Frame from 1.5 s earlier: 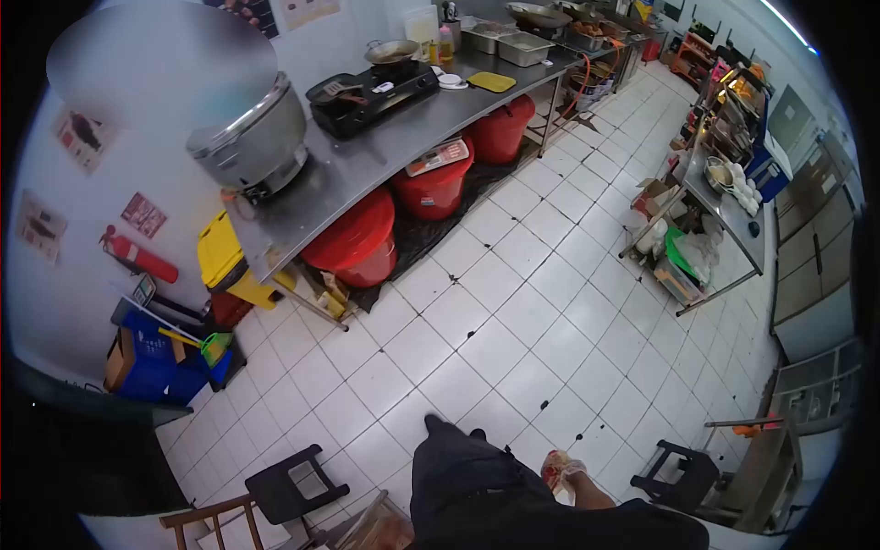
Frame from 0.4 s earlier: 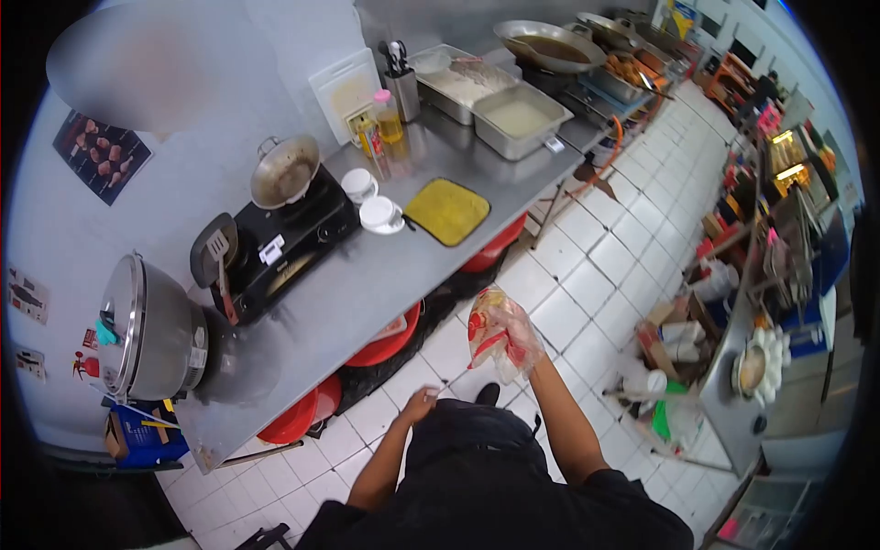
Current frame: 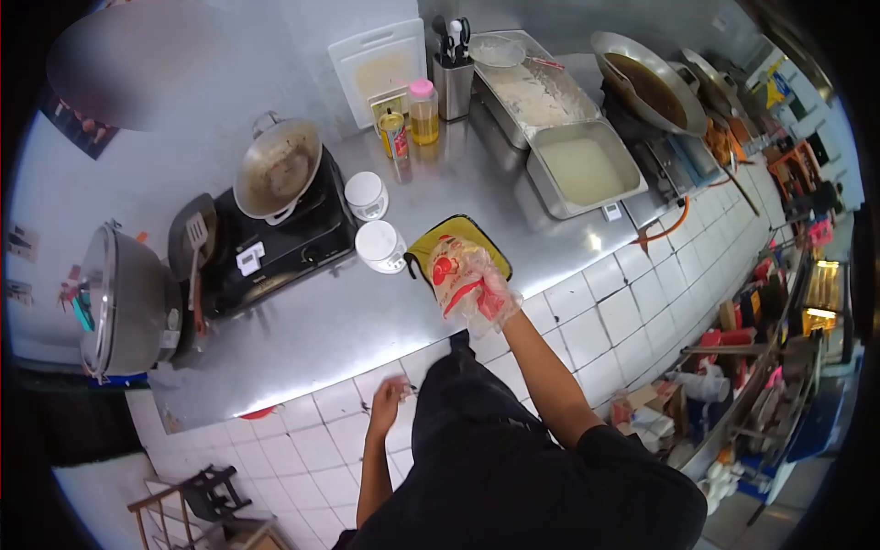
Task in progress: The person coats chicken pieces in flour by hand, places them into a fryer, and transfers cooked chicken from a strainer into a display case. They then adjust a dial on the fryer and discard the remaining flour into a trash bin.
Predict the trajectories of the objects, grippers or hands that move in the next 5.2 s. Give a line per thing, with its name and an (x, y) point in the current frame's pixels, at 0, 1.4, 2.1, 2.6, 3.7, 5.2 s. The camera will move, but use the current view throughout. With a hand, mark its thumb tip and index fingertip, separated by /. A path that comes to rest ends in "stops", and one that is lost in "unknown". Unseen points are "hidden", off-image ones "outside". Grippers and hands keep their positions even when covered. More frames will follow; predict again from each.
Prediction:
flour-covered clear plastic glove: (503, 54) (503, 54) (503, 54) (492, 52) (474, 133) (477, 136)
left hand: (401, 385)/(404, 378) (498, 286)/(501, 283) (475, 276)/(470, 274) (483, 284)/(483, 283) (468, 394)/(471, 378) (552, 179)/(541, 177)
right hand: (469, 258)/(460, 252) (497, 263)/(498, 269) (487, 252)/(481, 255) (501, 64)/(496, 63) (483, 125)/(477, 125) (510, 96)/(503, 96)

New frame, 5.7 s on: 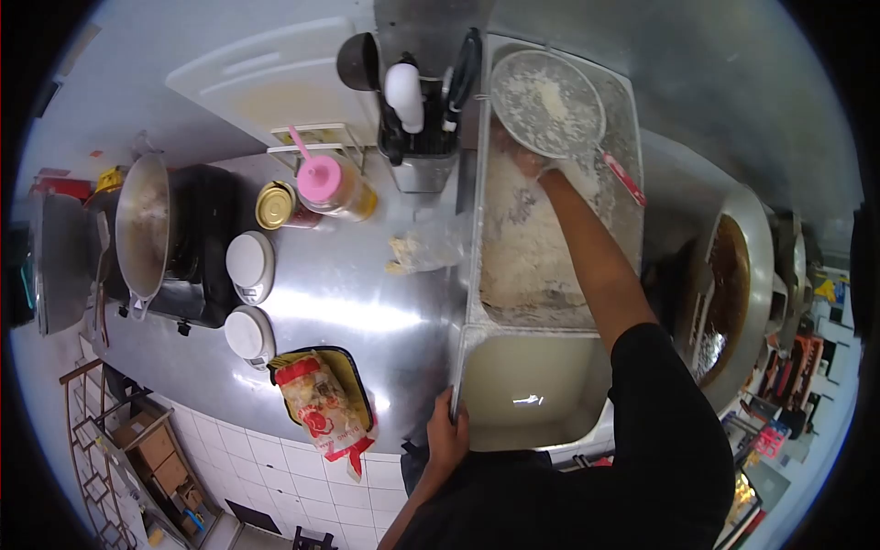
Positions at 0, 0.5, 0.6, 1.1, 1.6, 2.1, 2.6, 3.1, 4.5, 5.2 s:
metal fine-mesh skimmer: hidden hidden hidden hidden hidden hidden hidden (763, 393) (763, 393) (781, 405)
left hand: (461, 406)/(452, 391) (464, 407)/(456, 392) (463, 406)/(453, 391) (463, 404)/(452, 390) (464, 406)/(455, 389) (464, 407)/(455, 391) (466, 413)/(457, 395) (466, 408)/(458, 389) (700, 438)/(697, 426) (736, 450)/(734, 449)
right hand: (505, 140)/(502, 131) (564, 166)/(560, 158) (580, 149)/(582, 147) (509, 105)/(514, 100) (498, 260)/(488, 257) (531, 209)/(523, 200) (527, 257)/(516, 243) (523, 241)/(525, 233) (612, 472)/(610, 469) (629, 473)/(624, 471)

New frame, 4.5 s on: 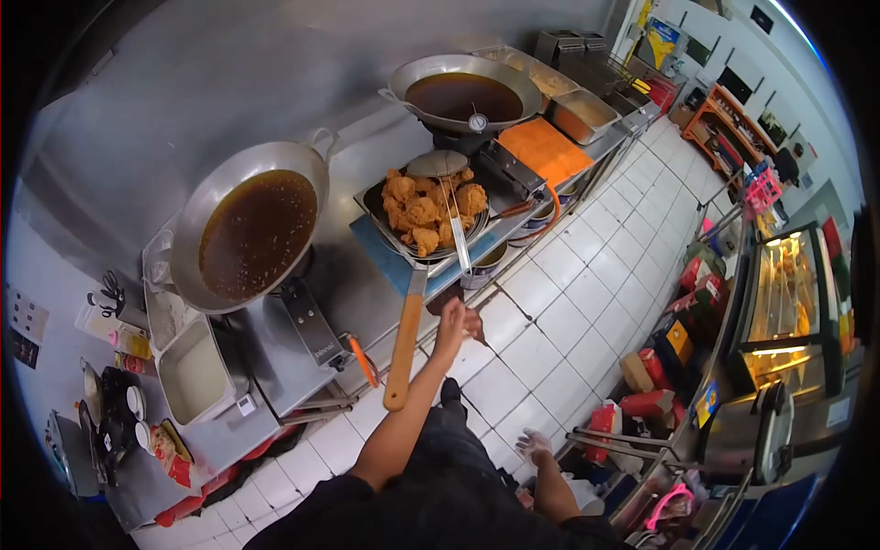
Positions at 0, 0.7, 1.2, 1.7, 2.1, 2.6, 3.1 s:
metal fine-mesh skimmer: (445, 187) (442, 142) (104, 258) (319, 110) (597, 125) (505, 108) (525, 105)
left hand: (461, 306)/(460, 300) (481, 255)/(491, 257) (205, 425)/(222, 408) (334, 319)/(348, 325) (612, 227)/(611, 231) (564, 168)/(563, 169) (587, 174)/(565, 173)
right hand: (526, 428)/(523, 427) (578, 407)/(572, 411) (564, 360)/(561, 362) (563, 405)/(557, 406) (604, 392)/(598, 393) (623, 402)/(623, 404) (632, 391)/(634, 393)

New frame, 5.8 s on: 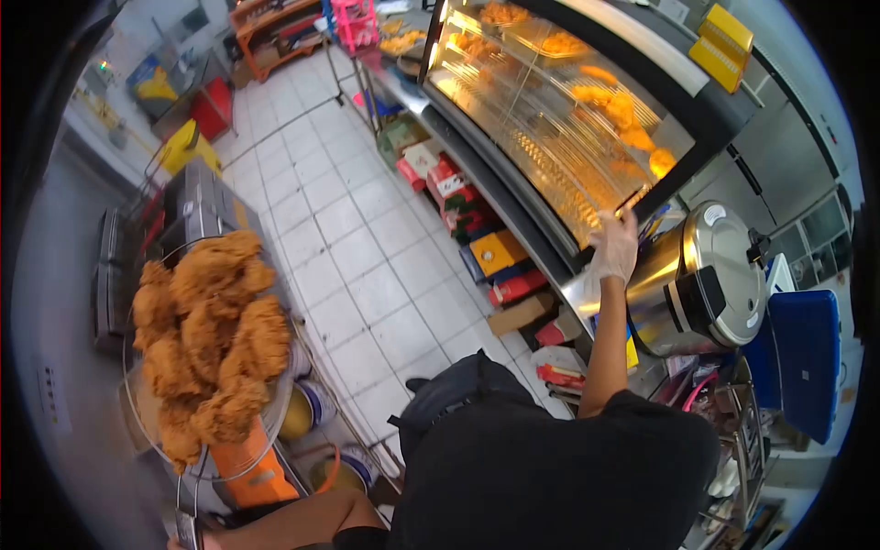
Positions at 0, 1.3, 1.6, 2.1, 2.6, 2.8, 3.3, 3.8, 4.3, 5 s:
wire strainer with wooden handle: (209, 360) (465, 185) (502, 184) (511, 197) (507, 211) (507, 213) (507, 212) (505, 212) (507, 207) (507, 197)
sliding glass display case door: (594, 151) (481, 79) stops
fried chicken piece: (231, 253) (511, 130) (547, 163) (557, 172) (587, 179) (575, 165) (598, 164) (612, 157) (584, 130) (577, 97)
fried chicken piece: (206, 334) (467, 123) (501, 123) (504, 139) (503, 149) (502, 155) (503, 156) (502, 152) (501, 142) (501, 128)
fried chicken piece: (193, 279) (481, 107) (516, 111) (528, 132) (526, 141) (527, 145) (528, 146) (527, 143) (525, 134) (526, 123)
fried chicken piece: hidden hidden hidden hidden hidden (533, 131) (535, 131) (533, 130) (528, 122) (528, 112)
fried chicken piece: hidden (464, 97) (495, 100) (510, 120) (508, 131) (506, 134) (506, 136) (504, 133) (502, 126) (502, 115)
left hand: outside (329, 108)/(324, 114) (383, 107)/(378, 108) (409, 120)/(401, 123) (405, 126)/(397, 129) (405, 128)/(396, 131) (406, 126)/(397, 131) (405, 124)/(397, 130) (407, 120)/(399, 124) (413, 108)/(406, 111)
right hand: (607, 214)/(622, 206) (527, 109)/(530, 114) (553, 176)/(571, 179) (550, 190)/(574, 184) (597, 187)/(595, 196) (591, 170)/(589, 177) (609, 170)/(610, 179) (622, 163)/(639, 174) (578, 142)/(595, 131) (565, 124)/(568, 107)

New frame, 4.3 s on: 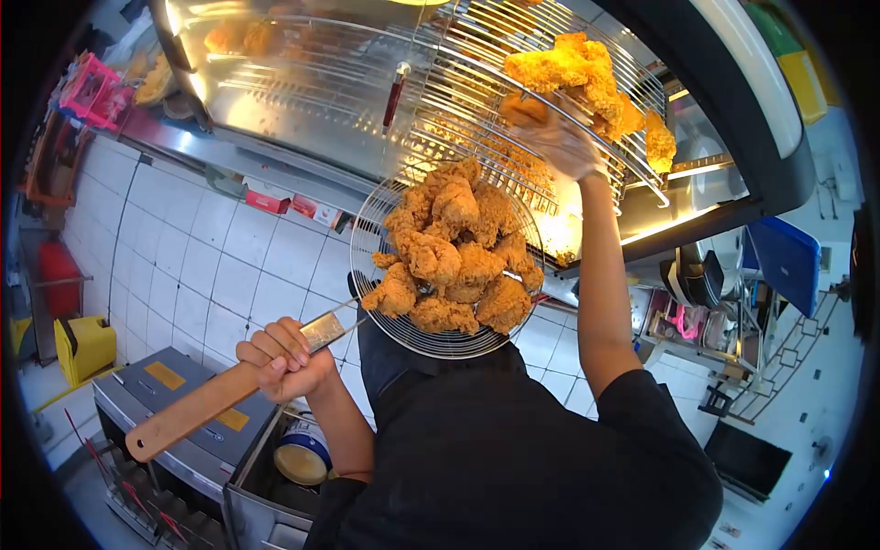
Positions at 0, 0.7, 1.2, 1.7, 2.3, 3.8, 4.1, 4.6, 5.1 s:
wire strainer with wooden handle: (447, 261) (430, 242) (445, 250) (443, 248) (458, 248) (451, 242) (456, 242) (462, 247) (464, 248)
fried chicken piece: (524, 110) (483, 42) stops
fried chicken piece: (430, 257) (422, 240) (435, 246) (469, 235) (583, 150) hidden hidden hidden hidden
fried chicken piece: (455, 203) (452, 190) (466, 194) (461, 187) (470, 197) (502, 197) (557, 179) (575, 148) hidden
fried chicken piece: (451, 177) (446, 162) (463, 166) (452, 165) (470, 167) (458, 175) (468, 172) (475, 176) (477, 178)
fried chicken piece: (408, 214) (400, 195) (416, 201) (410, 204) (422, 202) (416, 201) (420, 197) (429, 200) (429, 200)
left hand: (275, 358)/(270, 366) (260, 328)/(253, 334) (263, 331)/(257, 342) (256, 328)/(252, 341) (261, 327)/(253, 338) (259, 319)/(252, 330) stops
right hand: (518, 132)/(532, 94) (502, 128)/(499, 93) (479, 281)/(473, 234) (492, 239)/(486, 208) (593, 172)/(612, 158) (517, 200)/(521, 166) (569, 193)/(580, 170) (574, 167)/(612, 160) (536, 132)/(549, 112)

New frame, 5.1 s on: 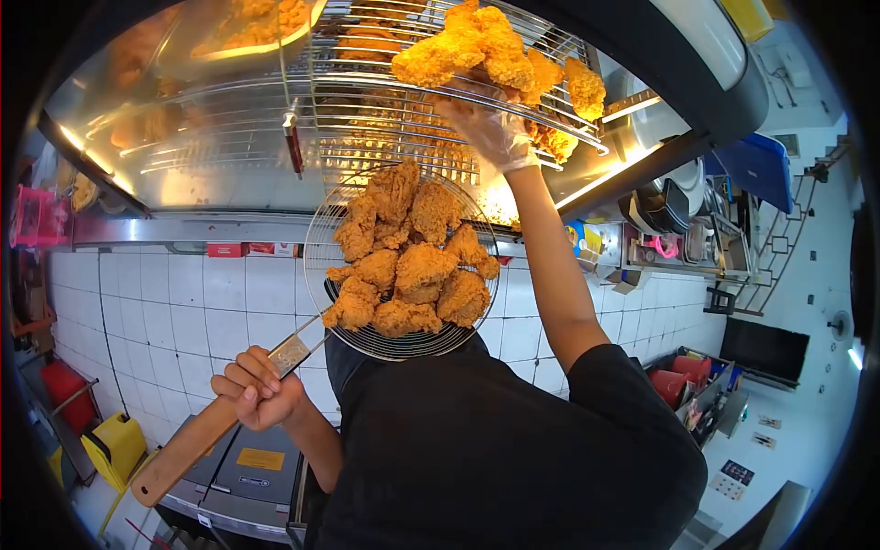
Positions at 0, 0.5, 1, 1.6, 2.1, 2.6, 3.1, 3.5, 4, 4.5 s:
wire strainer with wooden handle: (403, 263) (393, 264) (391, 263) (391, 266) (381, 271) (385, 274) (386, 276) (386, 273) (388, 272) (402, 267)
fried chicken piece: (395, 191) (386, 192) (385, 191) (389, 194) (402, 187) (374, 104) (362, 88) hidden hidden hidden
fried chicken piece: (356, 228) (349, 229) (348, 229) (347, 232) (338, 235) (337, 236) (339, 237) (342, 234) (358, 236) (495, 121)
right hand: (447, 115)/(457, 88) (511, 92)/(526, 86) (433, 150)/(434, 116) (403, 193)/(406, 152) (417, 202)/(414, 163) (395, 124)/(380, 94) (370, 124)/(367, 92) (381, 149)/(354, 93) (375, 242)/(342, 215) (472, 137)/(494, 113)

